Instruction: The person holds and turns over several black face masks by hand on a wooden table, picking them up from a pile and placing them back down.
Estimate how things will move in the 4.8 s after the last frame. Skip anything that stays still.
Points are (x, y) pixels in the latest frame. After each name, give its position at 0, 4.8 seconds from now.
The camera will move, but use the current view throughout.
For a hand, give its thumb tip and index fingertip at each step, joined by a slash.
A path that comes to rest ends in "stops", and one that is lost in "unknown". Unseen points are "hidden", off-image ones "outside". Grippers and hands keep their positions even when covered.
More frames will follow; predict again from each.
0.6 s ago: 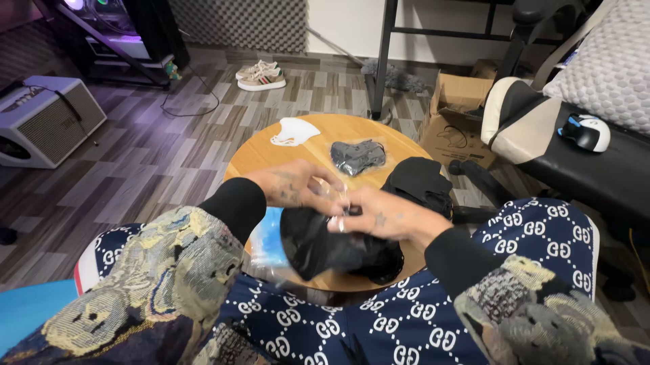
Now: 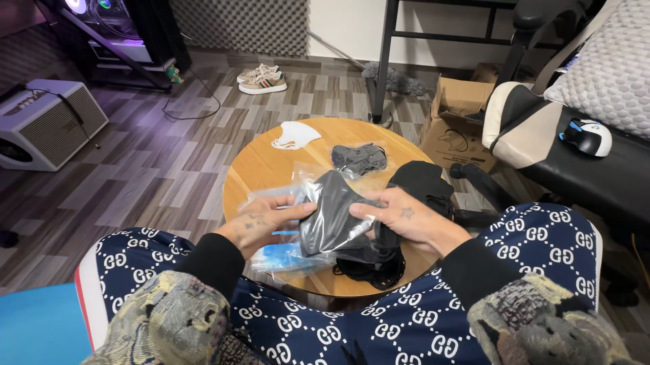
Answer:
left hand: (318, 207)/(313, 211) (373, 255)/(380, 255)

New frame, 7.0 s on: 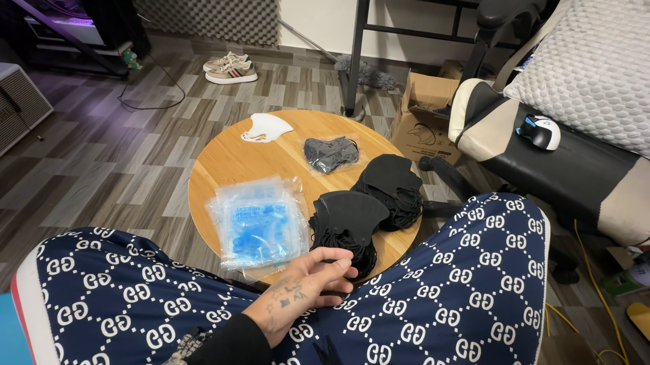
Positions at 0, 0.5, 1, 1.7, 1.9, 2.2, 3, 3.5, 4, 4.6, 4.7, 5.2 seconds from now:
small stack of black face masks: (351, 211) (351, 211) (351, 211) (351, 211) (351, 211) (347, 210) (303, 215) (292, 233) (290, 225) (291, 214) (289, 214) (301, 216)
black face mask: hidden hidden hidden hidden hidden hidden hidden (350, 210) (350, 210) (348, 229) (342, 222) (326, 216)
left hand: (347, 258)/(355, 257) (340, 254)/(350, 254) (307, 222)/(317, 224) (294, 231)/(298, 229) (295, 231)/(298, 231) (299, 225)/(301, 225) (317, 194)/(306, 202) (295, 218)/(280, 230) (292, 211)/(287, 222) (292, 204)/(294, 213) (291, 204)/(298, 215) (286, 173)/(303, 197)

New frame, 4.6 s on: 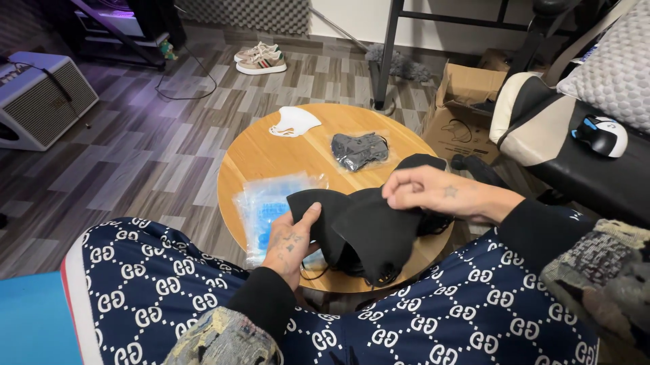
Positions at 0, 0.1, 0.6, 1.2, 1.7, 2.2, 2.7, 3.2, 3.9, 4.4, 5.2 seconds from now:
small stack of black face masks: (322, 213) (320, 213) (335, 219) (348, 209) (345, 217) (324, 224) (324, 221) (328, 216) (356, 219) (357, 212) (314, 203)
black face mask: (378, 229) (372, 222) (355, 215) hidden hidden hidden hidden hidden hidden hidden hidden
black face mask: hidden hidden hidden hidden hidden (384, 204) (401, 205) (360, 225) hidden hidden hidden
left hand: (322, 201)/(323, 209) (321, 201)/(327, 211) (318, 170)/(332, 194) (337, 187)/(347, 201) (337, 205)/(345, 204) (314, 213)/(325, 215) (314, 210)/(318, 214) (342, 208)/(349, 206) (315, 186)/(325, 178) (325, 173)/(335, 191) (303, 196)/(310, 205)
right hand: (391, 200)/(386, 203) (384, 192)/(379, 193) (372, 193)/(372, 190) (367, 200)/(359, 194) (375, 195)/(368, 202) (396, 218)/(402, 188) (420, 180)/(413, 182) (364, 198)/(370, 204) (368, 197)/(361, 207) (367, 188)/(365, 201) (571, 121)/(595, 117)

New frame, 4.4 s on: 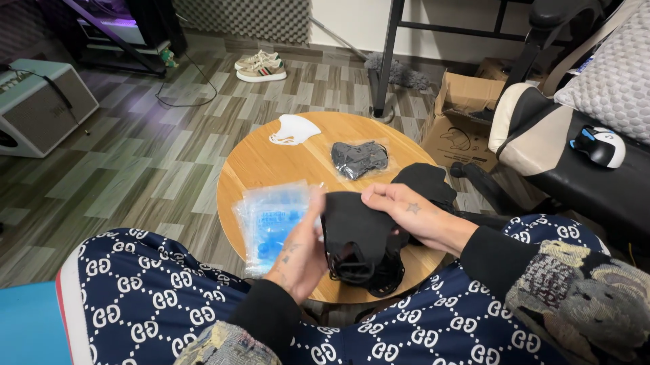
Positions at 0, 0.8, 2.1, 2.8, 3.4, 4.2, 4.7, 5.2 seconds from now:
small stack of black face masks: (355, 224) (312, 214) (308, 223) (313, 226) (315, 229) (320, 225) (336, 233) (357, 232)
black face mask: hidden (378, 216) (378, 216) (378, 216) (377, 220) (361, 241) (356, 239) hidden
left hand: (323, 185)/(333, 202) (300, 208)/(307, 217) (297, 215)/(306, 224) (305, 215)/(300, 229) (308, 217)/(307, 232) (340, 212)/(343, 234) (338, 208)/(351, 233) (326, 201)/(333, 209)
right hand: (365, 199)/(363, 212) (568, 130)/(591, 126) unknown

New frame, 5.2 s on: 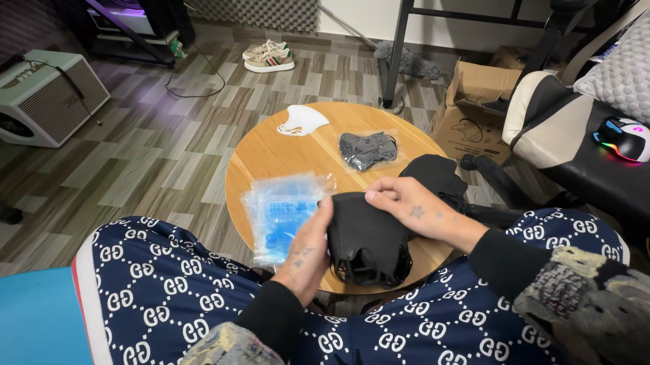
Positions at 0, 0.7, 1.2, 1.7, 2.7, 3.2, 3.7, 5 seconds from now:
small stack of black face masks: (364, 225) (365, 230) (331, 231) (330, 231) (329, 224) (344, 227) (359, 230) (339, 232)
black face mask: hidden hidden (381, 211) (381, 211) (364, 241) (369, 238) hidden hidden
left hand: (332, 193)/(339, 201) (347, 203)/(368, 216) (320, 218)/(322, 229) (320, 218)/(320, 232) (341, 216)/(352, 221) (355, 216)/(369, 230) (353, 199)/(343, 213) (331, 224)/(327, 232)
right hand: (372, 198)/(366, 204) (361, 196)/(360, 211) (383, 214)/(381, 200) (386, 225)/(392, 189) (367, 213)/(371, 213) (364, 210)/(368, 210) (366, 202)/(360, 207) (397, 218)/(402, 192)

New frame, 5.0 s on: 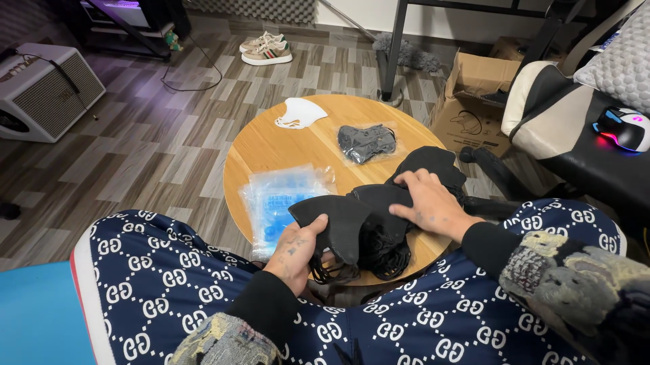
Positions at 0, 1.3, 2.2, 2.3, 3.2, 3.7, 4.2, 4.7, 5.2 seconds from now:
small stack of black face masks: (335, 223) (329, 217) (349, 223) (360, 223) (362, 216) (363, 218) (338, 219) (334, 220) (325, 213)
black face mask: (384, 203) (405, 213) (371, 221) hidden hidden hidden hidden hidden hidden
black face mask: hidden hidden hidden hidden hidden hidden (386, 201) (386, 201) (404, 204)
left hand: (327, 215)/(323, 223) (322, 210)/(322, 222) (327, 186)/(353, 200) (326, 187)/(365, 201) (318, 188)/(333, 184) (358, 201)/(368, 218) (329, 209)/(332, 225) (327, 210)/(328, 225) (320, 203)/(323, 219)
right hand: (394, 210)/(398, 183) (404, 190)/(398, 194) (365, 199)/(368, 195) (365, 197)/(367, 194) (368, 188)/(365, 210) (366, 186)/(369, 204) (399, 213)/(402, 186) (404, 201)/(406, 183) (414, 174)/(405, 179)

